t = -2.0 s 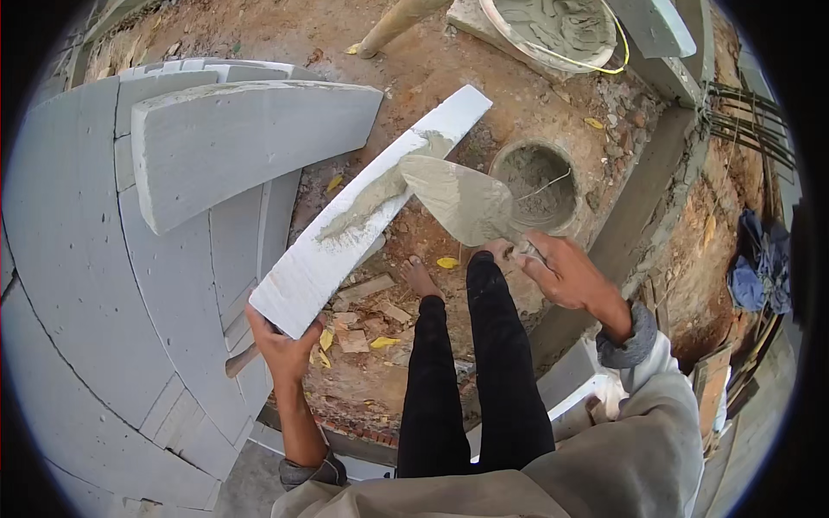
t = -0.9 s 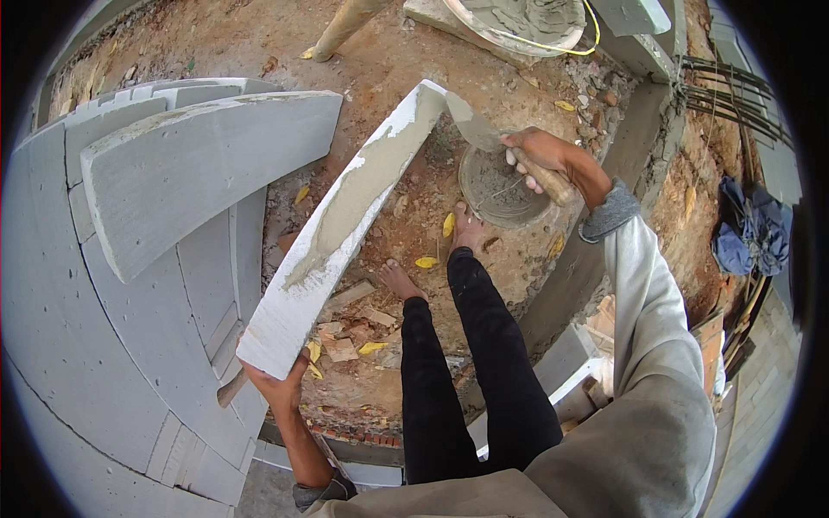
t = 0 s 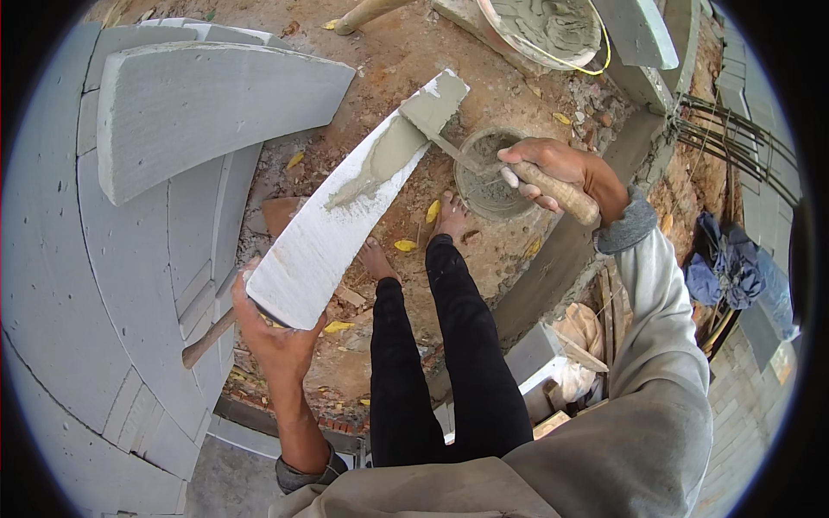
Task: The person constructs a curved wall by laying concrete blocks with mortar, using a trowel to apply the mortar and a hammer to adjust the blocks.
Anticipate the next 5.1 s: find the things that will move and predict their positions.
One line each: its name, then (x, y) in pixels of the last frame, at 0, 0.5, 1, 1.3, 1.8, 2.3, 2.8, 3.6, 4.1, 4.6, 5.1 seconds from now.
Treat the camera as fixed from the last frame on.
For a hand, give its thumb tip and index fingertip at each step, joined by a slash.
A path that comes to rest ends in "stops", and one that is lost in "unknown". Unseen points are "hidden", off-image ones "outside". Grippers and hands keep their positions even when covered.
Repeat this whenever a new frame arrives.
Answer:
white concrete block with mortared edge: (356, 197) (356, 178) (378, 166) (389, 151) (408, 128) (393, 128) (377, 114) (393, 123) (401, 152) (403, 162) (408, 148)
wooden-handled trowel: (464, 155) (393, 268) (390, 263) (449, 202) (505, 161) (481, 139) (573, 56) (557, 53) (533, 323) (533, 362) (552, 386)
left hand: (321, 304)/(250, 263) (325, 288)/(253, 242) (337, 282)/(265, 232) (339, 267)/(266, 213) (351, 239)/(275, 169) (311, 241)/(241, 179) (279, 228)/(219, 166) (294, 237)/(234, 164) (293, 221)/(246, 154) (304, 224)/(250, 164) (298, 201)/(246, 125)
right hand: (504, 153)/(519, 182) (467, 312)/(495, 329) (465, 292)/(477, 308) (478, 298)/(482, 267) (495, 226)/(467, 238) (461, 150)/(441, 168) (578, 62)/(578, 64) (550, 87)/(555, 82) (500, 317)/(496, 316) (511, 362)/(506, 355) (539, 408)/(547, 403)

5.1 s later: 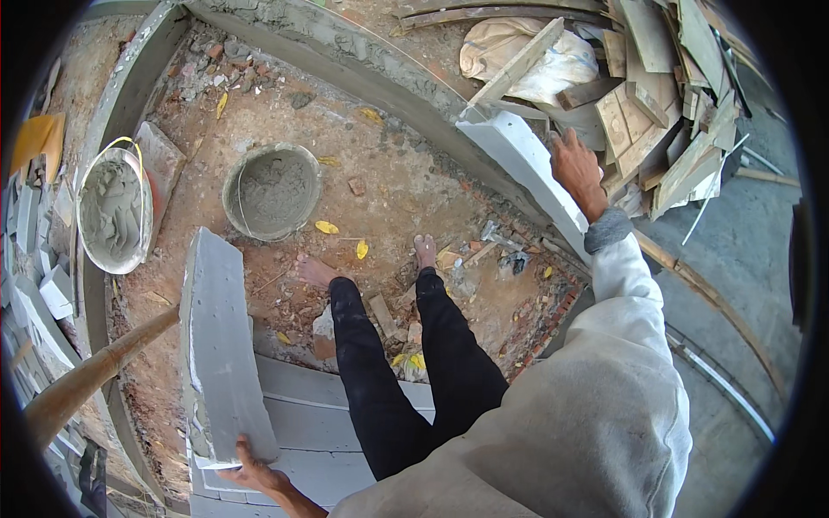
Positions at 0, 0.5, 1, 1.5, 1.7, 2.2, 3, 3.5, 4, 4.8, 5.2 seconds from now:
white concrete block with mortared edge: (223, 350) (209, 359) (201, 364) (200, 365) (201, 357) (199, 364) (265, 473) (476, 254) outside (401, 41) (398, 49)
wooden-handled trowel: (539, 122) (520, 96) (559, 133) (559, 136) (523, 125) (441, 180) (278, 212) stops
left hand: (239, 439)/(217, 445) (212, 443)/(195, 447) (201, 447)/(186, 451) (202, 445)/(186, 453) (207, 440)/(188, 446) (222, 431)/(195, 441) outside (322, 506)/(288, 428) (462, 114)/(456, 122) (360, 66)/(375, 65) (359, 65)/(373, 65)
right hand: (557, 156)/(555, 141) (557, 115)/(552, 110) (584, 170)/(574, 148) (569, 176)/(565, 153) (546, 146)/(546, 150) (486, 214)/(483, 195) (319, 379)/(283, 396) (582, 312)/(517, 228) outside (371, 29)/(388, 3) (378, 44)/(394, 12)

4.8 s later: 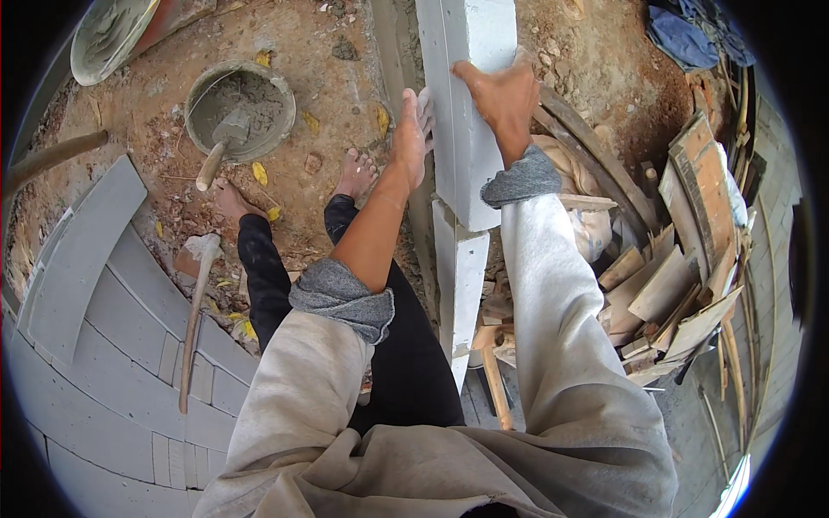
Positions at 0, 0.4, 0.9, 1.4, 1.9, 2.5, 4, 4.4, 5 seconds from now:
white concrete block with mortared edge: (469, 104) (459, 107) (455, 109) (461, 117) (447, 43) (443, 42) (459, 157) (447, 104) (453, 105)
left hand: (406, 89)/(426, 95) (409, 86)/(426, 93) (410, 90)/(423, 101) (426, 96)/(433, 102) (465, 120)/(425, 95) (452, 109)/(423, 88) (466, 103)/(428, 61) (465, 91)/(440, 58) (481, 97)/(456, 50)
right hand: (457, 67)/(505, 60) (445, 88)/(498, 73) (437, 93)/(492, 75) (443, 98)/(499, 76) (441, 100)/(497, 79) (445, 99)/(497, 77) (343, 307)/(349, 304) (313, 333)/(316, 331) (386, 302)/(394, 297)

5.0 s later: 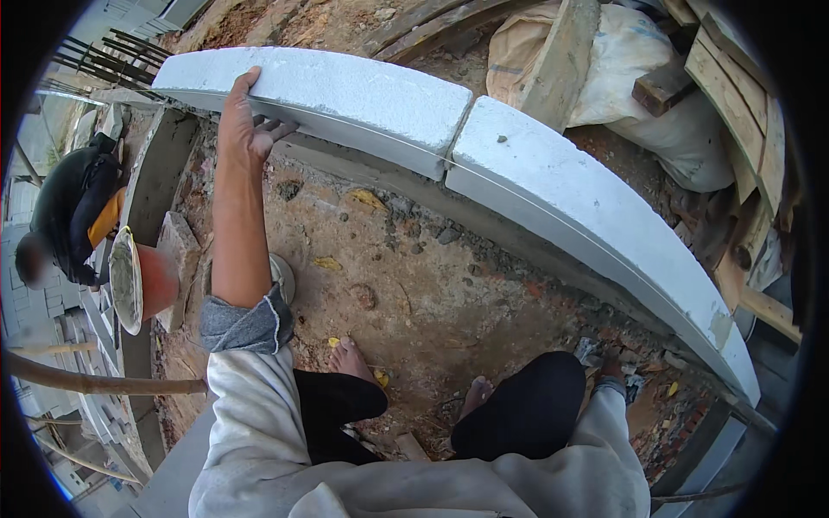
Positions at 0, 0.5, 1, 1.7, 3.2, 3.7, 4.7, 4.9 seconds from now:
white concrete block with mortared edge: (311, 101) (298, 99) (271, 98) (225, 101) (253, 85) (261, 82) (302, 98) (301, 95)
hatchet-style hammer: (598, 355) (576, 379) (440, 155) (215, 28) (223, 25) (226, 31) (557, 89) (503, 101)
left hand: (259, 64)/(259, 84) (254, 66)/(245, 90) (284, 66)/(253, 100) (287, 60)/(256, 91) (306, 55)/(279, 69) (317, 49)/(299, 49) (319, 59)/(277, 103) (320, 59)/(280, 102)
right hand: (600, 372)/(605, 358) (591, 388)/(602, 371) (463, 335)/(482, 283) (182, 89)/(182, 62) (195, 88)/(202, 63) (200, 93)/(205, 67) (525, 218)/(565, 139) (505, 208)/(519, 128)

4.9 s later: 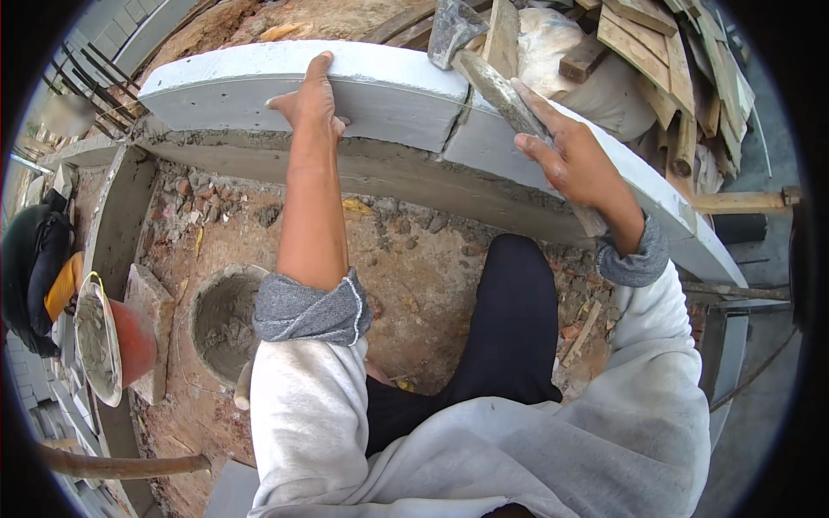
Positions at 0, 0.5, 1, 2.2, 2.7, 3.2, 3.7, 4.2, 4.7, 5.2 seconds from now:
white concrete block with mortared edge: (306, 93) (305, 93) (315, 89) (314, 93) (306, 97) (304, 95) (294, 95) (292, 91) (262, 97) (257, 94)
hatchet-style hammer: (486, 78) (513, 62) (587, 122) (484, 78) (463, 15) (405, 29) (391, 39) outside (211, 42) (165, 12)
left hand: (334, 54)/(277, 109) (328, 46)/(238, 86) (378, 125)/(369, 48) (378, 123)/(371, 51) (284, 53)/(242, 105) (298, 54)/(243, 106) (297, 53)/(243, 104) (296, 52)/(246, 100) (299, 73)/(252, 114) (273, 71)/(254, 140)
right hand: (526, 132)/(521, 76) (543, 143)/(546, 92) (605, 203)/(610, 154) (535, 138)/(517, 85) (534, 130)/(524, 62) (484, 119)/(459, 56) (474, 126)/(445, 70) (302, 29)/outside (270, 48)/(261, 31) outside

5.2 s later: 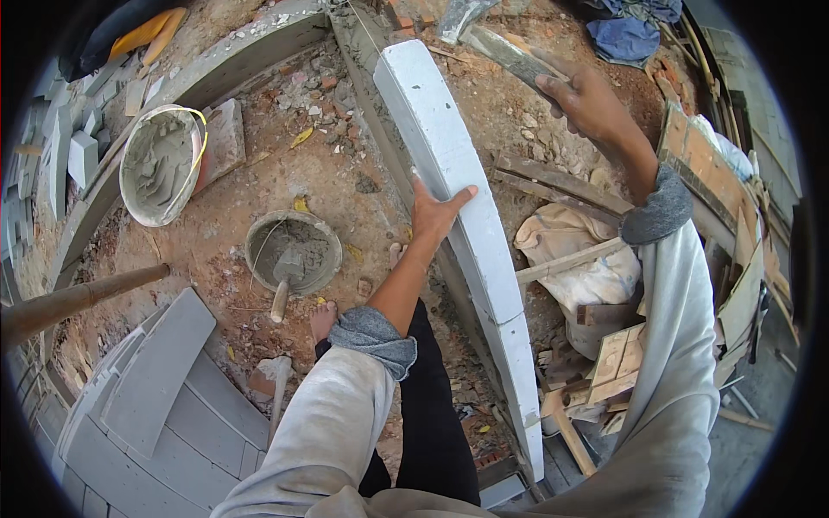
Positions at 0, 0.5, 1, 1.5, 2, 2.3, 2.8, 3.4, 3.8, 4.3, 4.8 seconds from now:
white concrete block with mortared edge: (451, 168) (442, 165) (443, 162) (443, 159) (440, 156) (442, 162) (462, 210) (466, 216) (467, 214) (454, 201) (459, 208)
hatchet-style hammer: (495, 45) (398, 30) (389, 12) (511, 128) (472, 171) (472, 174) (519, 312) (507, 329) (511, 329) (540, 274) (515, 280)
left hand: (473, 191)/(415, 178) (473, 192)/(424, 173) (473, 194)/(424, 181) (472, 193)/(425, 177) (469, 190)/(429, 173) (473, 190)/(433, 172) (486, 256)/(442, 231) (493, 256)/(448, 230) (490, 255)/(443, 229) (494, 272)/(460, 245) (490, 280)/(466, 259)
right hand: (541, 79)/(535, 75) (437, 1)/(444, 4) outside (516, 160)/(518, 145) (494, 206)/(504, 194) (498, 219)/(506, 206) (511, 347)/(513, 342) (499, 359)/(500, 357) (503, 361)/(505, 357) (551, 307)/(548, 301) (525, 304)/(523, 308)

